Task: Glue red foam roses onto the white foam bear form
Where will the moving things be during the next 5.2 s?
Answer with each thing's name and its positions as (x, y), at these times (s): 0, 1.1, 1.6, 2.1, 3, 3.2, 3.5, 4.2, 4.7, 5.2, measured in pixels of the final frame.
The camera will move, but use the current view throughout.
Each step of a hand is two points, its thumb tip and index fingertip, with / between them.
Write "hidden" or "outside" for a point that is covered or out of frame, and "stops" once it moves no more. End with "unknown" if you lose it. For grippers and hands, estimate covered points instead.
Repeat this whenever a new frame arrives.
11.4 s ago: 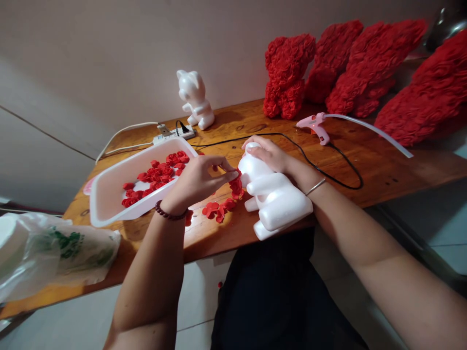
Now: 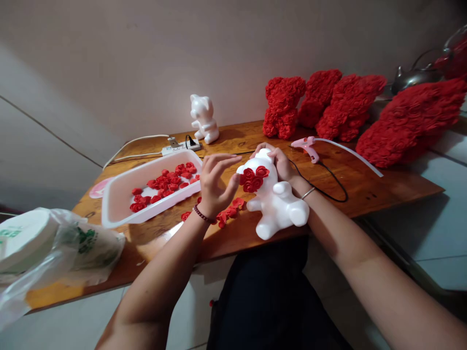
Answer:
white foam bear form: (271, 195) (261, 198) (266, 216) stops
left hand: (238, 175)/(242, 161) (247, 174)/(245, 167) (257, 189)/(259, 177) (265, 195)/(267, 178) (267, 195)/(265, 188) stops
right hand: (271, 147)/(258, 155) (262, 162)/(256, 162) (275, 174)/(270, 177) (279, 191)/(277, 183) (275, 186)/(274, 188) stops

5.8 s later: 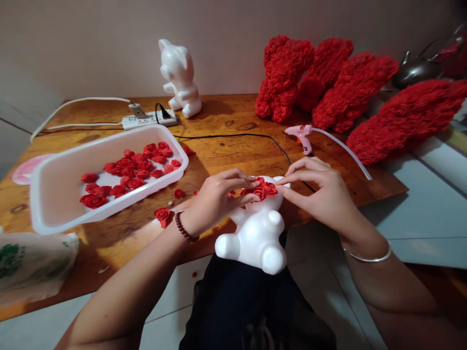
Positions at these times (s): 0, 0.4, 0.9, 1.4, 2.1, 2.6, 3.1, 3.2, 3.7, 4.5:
white foam bear form: (255, 225) (255, 225) (256, 225) (256, 225) (256, 225) (255, 224) (255, 224) (255, 224) (261, 223) (267, 193)
left hand: (258, 199)/(259, 190) (259, 201)/(259, 189) (259, 201)/(260, 188) (258, 200)/(260, 189) (260, 201)/(260, 188) (259, 199)/(258, 191) (259, 198)/(260, 192) (258, 198)/(259, 191) (235, 168)/(244, 156) (237, 167)/(262, 167)
right hand: (277, 188)/(275, 187) (272, 189)/(272, 187) (276, 190)/(273, 188) (277, 196)/(267, 193) (270, 191)/(271, 189) (265, 190)/(266, 190) (267, 190)/(268, 191) (265, 189)/(268, 189) (285, 227)/(285, 205) (285, 216)/(285, 199)

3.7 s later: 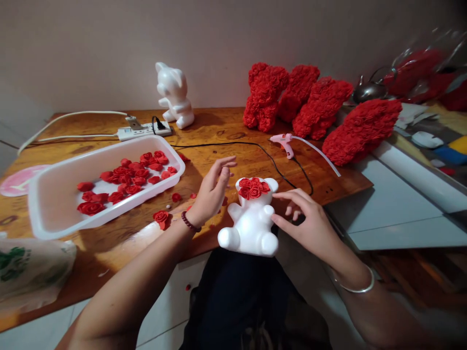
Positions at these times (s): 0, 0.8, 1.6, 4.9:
white foam bear form: (252, 216) (256, 190) (232, 183) (244, 203)
pink hot glue gun: (284, 143) (284, 143) (284, 143) (308, 158)
left hand: (229, 169)/(236, 160) (230, 169)/(252, 170) (220, 175)/(238, 179) (235, 214)/(254, 188)
right hand: (273, 217)/(272, 199) (272, 208)/(272, 194) (293, 163)/(298, 167) (299, 184)/(306, 181)

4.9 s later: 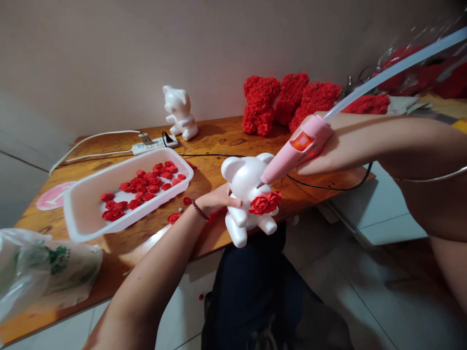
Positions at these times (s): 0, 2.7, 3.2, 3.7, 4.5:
white foam bear form: (250, 197) (249, 196) (247, 194) (236, 184) (221, 164)
pink hot glue gun: (299, 148) (316, 155) (316, 149) (305, 134) (286, 148)
left hand: (242, 207)/(257, 184) (243, 206)/(256, 190) (240, 201)/(255, 188) (227, 187)/(239, 180) (214, 161)/(224, 156)
right hand: (294, 171)/(299, 167) (310, 174)/(292, 176) (312, 166)/(314, 165) (292, 154)/(298, 155) (280, 152)/(284, 154)

